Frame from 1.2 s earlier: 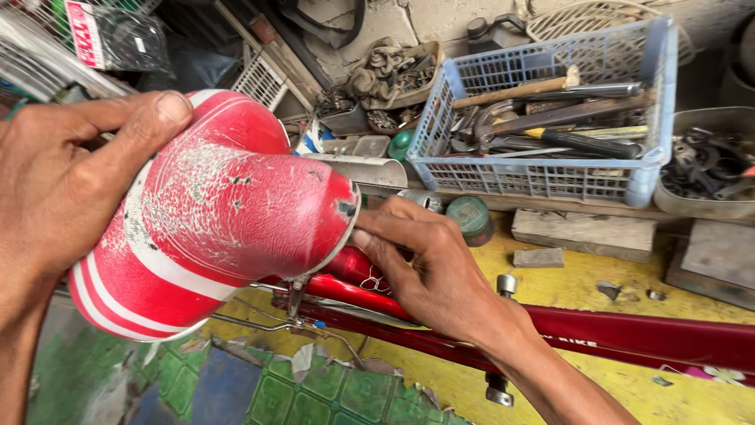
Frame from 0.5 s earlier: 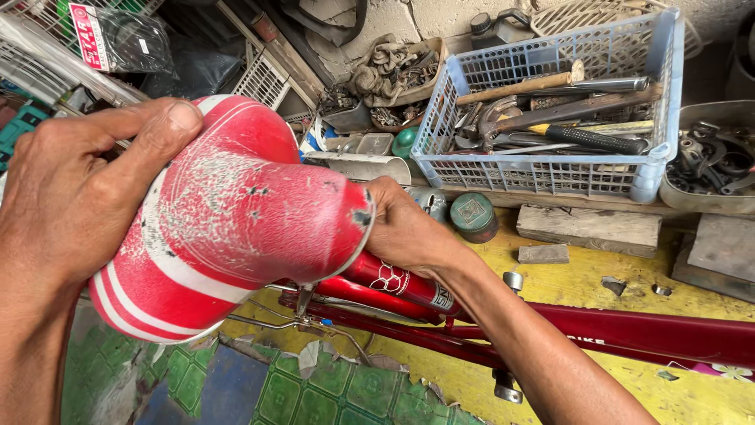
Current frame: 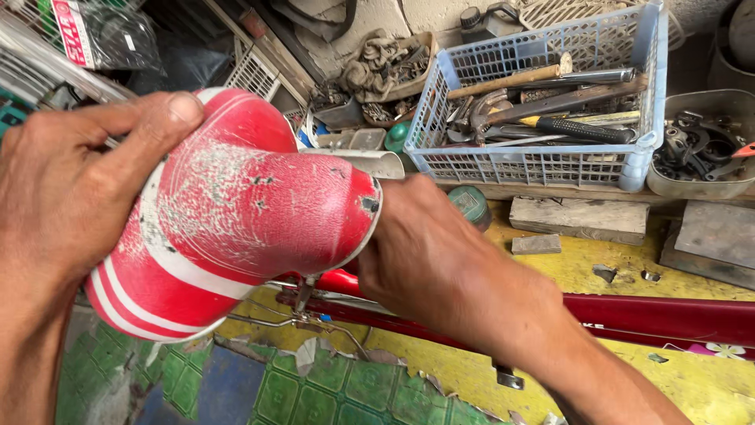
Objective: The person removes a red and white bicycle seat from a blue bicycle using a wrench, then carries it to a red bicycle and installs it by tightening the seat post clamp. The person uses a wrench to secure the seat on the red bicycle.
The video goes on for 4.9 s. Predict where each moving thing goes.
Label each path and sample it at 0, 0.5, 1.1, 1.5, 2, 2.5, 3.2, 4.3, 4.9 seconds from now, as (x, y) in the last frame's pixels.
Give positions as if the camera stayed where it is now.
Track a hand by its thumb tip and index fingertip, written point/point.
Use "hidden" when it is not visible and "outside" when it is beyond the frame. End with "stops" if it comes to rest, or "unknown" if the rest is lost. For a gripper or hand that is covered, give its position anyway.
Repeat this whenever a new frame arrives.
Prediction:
red and white bicycle seat: (236, 216) (232, 215) (261, 204) (251, 200) (248, 206) (241, 200) (246, 206) stops
silver metal wrench: hidden hidden hidden hidden (351, 200) hidden hidden hidden (382, 170)
left hand: (187, 110)/(173, 109) (183, 107)/(167, 105) (313, 263)/(244, 151) (307, 255)/(241, 155) (320, 242)/(255, 136) (314, 237)/(254, 128) (314, 239)/(254, 130) (318, 250)/(253, 135) (317, 243)/(256, 131)
right hand: (365, 235)/(343, 238) (346, 219)/(324, 215) (339, 206)/(325, 159) (342, 201)/(318, 202) (357, 213)/(333, 188) (323, 199)/(299, 193) (354, 216)/(348, 203) (333, 211)/(311, 204) (374, 218)/(365, 208)

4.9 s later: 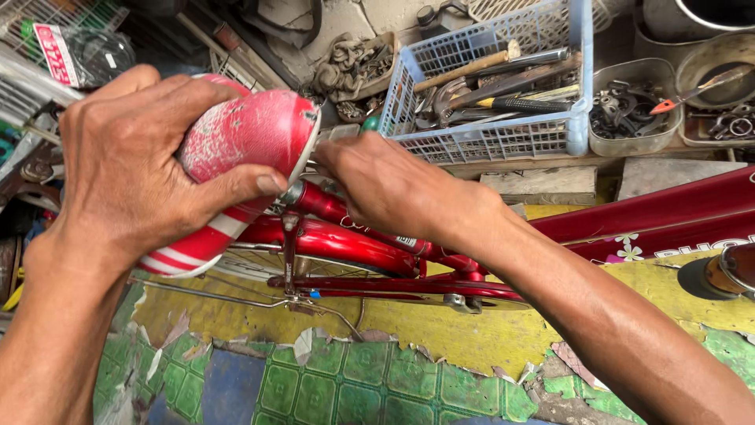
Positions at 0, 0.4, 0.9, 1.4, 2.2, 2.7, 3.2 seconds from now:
silver metal wrench: (340, 135) (359, 142) (349, 162) (337, 175) hidden hidden hidden
right hand: (338, 174)/(329, 168) (390, 156)/(379, 157) (382, 182)/(365, 165) (331, 163)/(317, 181) (304, 175)/(286, 177) (315, 170)/(331, 183) (324, 158)/(339, 163)

